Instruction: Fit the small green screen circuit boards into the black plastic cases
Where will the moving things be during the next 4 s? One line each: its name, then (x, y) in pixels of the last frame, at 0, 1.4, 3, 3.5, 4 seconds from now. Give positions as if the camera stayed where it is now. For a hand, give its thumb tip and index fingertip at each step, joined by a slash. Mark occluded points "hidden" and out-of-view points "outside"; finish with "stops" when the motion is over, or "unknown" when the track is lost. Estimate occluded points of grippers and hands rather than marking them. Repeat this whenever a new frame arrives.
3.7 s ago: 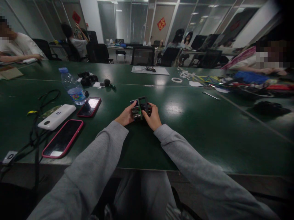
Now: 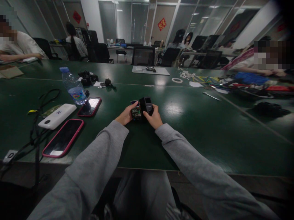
black plastic case: (147, 108) (147, 107) (184, 106) (218, 117) outside
left hand: (138, 102)/(143, 104) (134, 99)/(142, 104) (132, 98)/(141, 101) stops
right hand: (144, 112)/(150, 105) (144, 112)/(150, 105) (191, 104)/(188, 107) unknown

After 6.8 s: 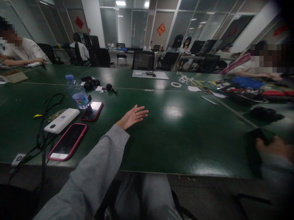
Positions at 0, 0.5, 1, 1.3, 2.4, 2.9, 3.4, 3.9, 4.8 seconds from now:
small green circuit board with screen: hidden (142, 112) (143, 114) (143, 114) (137, 116) stops
black plastic case: hidden (140, 108) (141, 110) (141, 110) (137, 114) stops
left hand: (137, 105)/(145, 107) (136, 108)/(139, 107) (144, 115)/(143, 110) (143, 114)/(142, 109) (137, 123)/(138, 113) (137, 121)/(136, 109) (136, 116)/(135, 108) stops

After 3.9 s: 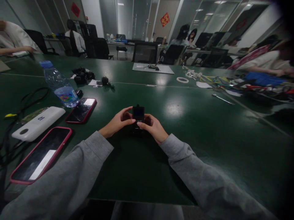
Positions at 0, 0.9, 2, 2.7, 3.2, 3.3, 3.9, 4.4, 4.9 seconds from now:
black plastic case: (138, 115) (137, 115) (139, 118) (145, 113) (153, 109) (152, 110) (147, 113) (145, 109) (145, 109)
left hand: (134, 121)/(133, 107) (137, 122)/(133, 107) (129, 113)/(130, 108) (126, 115)/(129, 111) (126, 119)/(128, 111) stops
right hand: (139, 124)/(140, 116) (138, 125)/(140, 117) (142, 119)/(141, 114) (144, 120)/(149, 104) (152, 114)/(158, 101) (150, 115)/(155, 103) (152, 114)/(148, 111) (136, 130)/(139, 120) (137, 130)/(139, 120)

